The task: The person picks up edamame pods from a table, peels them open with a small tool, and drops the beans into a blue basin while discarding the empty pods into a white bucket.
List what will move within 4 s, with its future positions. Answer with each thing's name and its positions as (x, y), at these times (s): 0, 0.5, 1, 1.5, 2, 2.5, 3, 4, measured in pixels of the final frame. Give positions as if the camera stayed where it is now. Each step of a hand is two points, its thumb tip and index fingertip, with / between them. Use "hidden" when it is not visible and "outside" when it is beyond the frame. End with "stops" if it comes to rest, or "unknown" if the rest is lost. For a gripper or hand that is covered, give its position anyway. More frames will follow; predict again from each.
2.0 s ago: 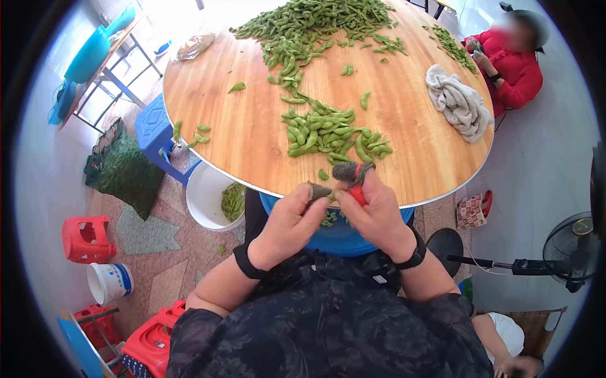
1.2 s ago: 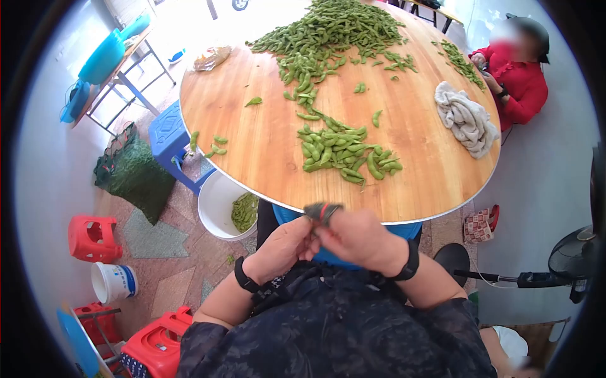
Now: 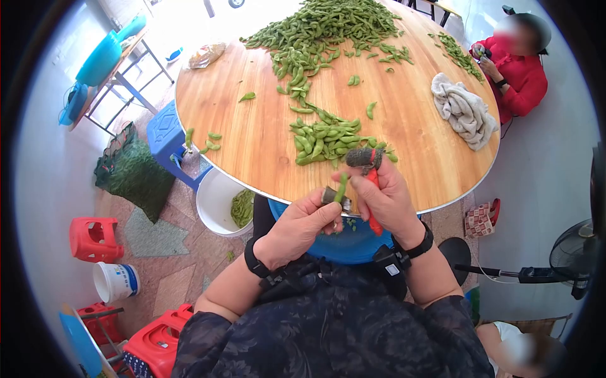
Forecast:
small red-handled knife: (374, 200) (361, 240) (357, 252) (353, 259) (357, 255) (370, 250) (361, 249) (359, 255)
green edamame pod: (341, 188) (334, 230) (331, 245) (333, 229) stops
left hand: (334, 205)/(345, 206) (331, 246)/(319, 246) (324, 259)/(313, 255) (327, 237)/(321, 239) (325, 216)/(328, 229) (326, 224)/(324, 237) (335, 228)/(346, 225) (322, 213)/(330, 211)
right hand: (358, 177)/(352, 165) (351, 234)/(348, 236) (347, 246)/(343, 244) (339, 232)/(333, 231) (339, 228)/(336, 228) (348, 220)/(345, 214) (343, 232)/(340, 230) (344, 227)/(342, 232)

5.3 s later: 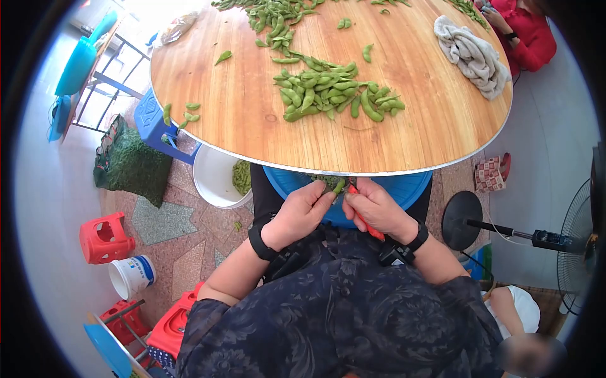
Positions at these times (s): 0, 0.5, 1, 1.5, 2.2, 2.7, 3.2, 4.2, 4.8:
small red-handled knife: (365, 217) (360, 215) (358, 219) (349, 187) (354, 149) (358, 103) (383, 178) (378, 213) (372, 215)
green edamame pod: hidden hidden hidden hidden hidden hidden (344, 161) (339, 182) (343, 192)
left hand: (333, 196)/(326, 203) (334, 195)/(328, 200) (323, 182)/(329, 197) (330, 194)/(323, 208) (212, 184)/(199, 168) (293, 172)/(321, 193) (337, 162)/(342, 176) (335, 196)/(341, 204) (336, 205)/(320, 206)
right hand: (348, 194)/(347, 199) (346, 189)/(337, 191) (340, 193)/(333, 193) (342, 191)/(341, 181) (330, 144)/(335, 133) (339, 102)/(339, 87) (364, 174)/(355, 168) (361, 194)/(347, 192) (359, 198)/(347, 196)

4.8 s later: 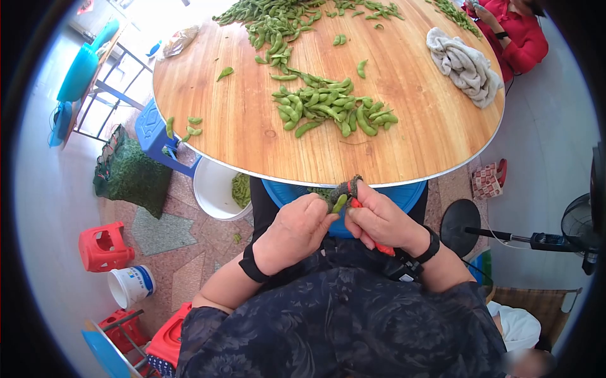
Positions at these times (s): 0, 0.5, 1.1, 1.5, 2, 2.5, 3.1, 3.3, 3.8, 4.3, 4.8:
small red-handled knife: (367, 225) (358, 239) (353, 216) (368, 200) (392, 172) (399, 130) (374, 222) (368, 229) (365, 239) stops
green edamame pod: (339, 203) (329, 207) (328, 200) (330, 203) (218, 185) hidden hidden hidden hidden hidden hidden
green edamame pod: hidden hidden hidden hidden hidden (389, 122) (336, 194) (333, 200) (335, 215) (331, 208) (331, 209)
left hand: (333, 216)/(318, 217) (325, 220)/(316, 222) (320, 202)/(310, 215) (325, 205)/(318, 217) (234, 195)/(229, 194) (270, 196)/(277, 203) (334, 208)/(333, 218) (330, 213)/(324, 220) (332, 233)/(321, 235) (330, 219)/(317, 221) (325, 203)/(326, 217)
right hand: (354, 209)/(343, 207) (337, 211)/(332, 213) (333, 205)/(335, 202) (341, 197)/(340, 186) (382, 171)/(389, 163) (400, 135)/(400, 117) (360, 208)/(358, 206) (353, 208)/(347, 209) (346, 218)/(340, 216) (338, 210)/(333, 209) (338, 208)/(334, 210)

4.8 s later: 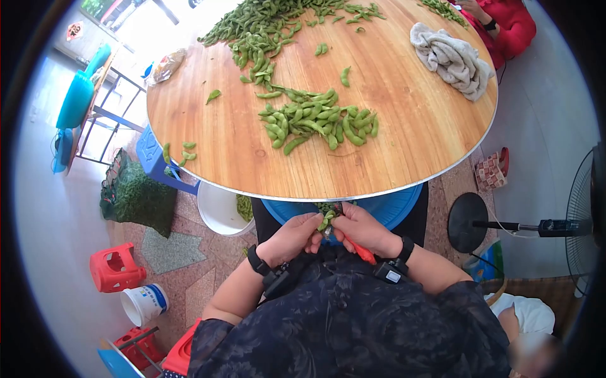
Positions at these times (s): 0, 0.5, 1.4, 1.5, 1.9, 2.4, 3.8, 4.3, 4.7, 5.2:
small red-handled knife: (359, 249) (345, 214) (358, 223) (357, 221) (371, 217) hidden (400, 149) (380, 130) (352, 211) (354, 235)
green edamame pod: hidden hidden hidden hidden hidden hidden hidden (368, 126) (310, 196) (322, 219)
left hand: (321, 215)/(322, 229) (327, 214)/(320, 226) (331, 213)/(336, 214) (328, 218)/(338, 211) (323, 203)/(331, 190) (225, 221)/(221, 207) (229, 207)/(214, 200) (274, 218)/(277, 210) (317, 206)/(328, 199) (323, 231)/(326, 228)
right hand: (333, 219)/(330, 221) (330, 217)/(333, 202) (338, 214)/(331, 208) (339, 216)/(330, 206) (350, 204)/(348, 203) (344, 157)/(351, 146) (392, 149)/(392, 138) (368, 129)/(370, 120) (333, 212)/(337, 194) (335, 224)/(337, 226)

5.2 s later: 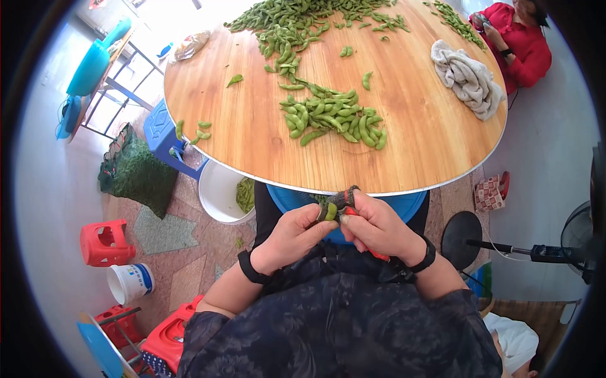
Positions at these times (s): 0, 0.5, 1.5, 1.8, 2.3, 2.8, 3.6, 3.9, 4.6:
small red-handled knife: (362, 230) (353, 231) (357, 225) (348, 209) hidden hidden (371, 197) (341, 210) (319, 224)
green edamame pod: (330, 212) (334, 225) (333, 204) (329, 210) (312, 209) hidden hidden hidden hidden
green edamame pod: hidden hidden hidden hidden hidden (383, 141) (336, 193) (316, 215) (296, 217)
left hand: (331, 223)/(333, 221) (333, 235)/(316, 237) (326, 199)/(320, 215) (329, 205)/(321, 222) (304, 208)/(294, 218) (248, 200)/(248, 205) (345, 215)/(337, 206) (304, 204)/(310, 204) (289, 225)/(289, 237)
right hand: (345, 217)/(346, 219) (344, 228)/(345, 224) (337, 211)/(337, 207) (338, 211)/(339, 202) (357, 205)/(355, 196) (381, 145)/(390, 127) (354, 205)/(364, 191) (327, 214)/(338, 202) (315, 231)/(321, 219)

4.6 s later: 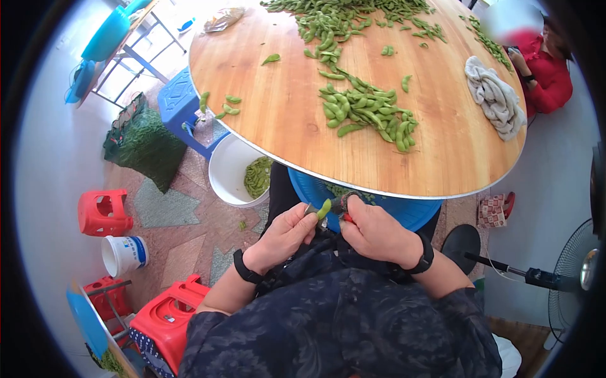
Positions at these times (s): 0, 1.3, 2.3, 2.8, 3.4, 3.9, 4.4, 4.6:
small red-handled knife: (347, 218) (376, 237) (369, 220) hidden hidden (411, 172) (404, 213) (393, 217)
green edamame pod: (324, 209) (358, 206) (350, 208) (342, 213) hidden hidden hidden hidden
green edamame pod: hidden hidden hidden hidden hidden (378, 127) (353, 175) (353, 200)
left hand: (316, 216)/(314, 228) (350, 214)/(342, 220) (348, 211)/(337, 222) (332, 211)/(325, 225) (215, 174)/(205, 157) (318, 175)/(332, 167) (359, 187)/(367, 186) (358, 205)/(359, 204)
right hand: (343, 225)/(350, 214) (365, 210)/(361, 210) (355, 213)/(355, 209) (363, 207)/(364, 200) (398, 139)/(406, 134) (398, 139)/(394, 122) (401, 180)/(394, 178) (384, 197)/(375, 196)

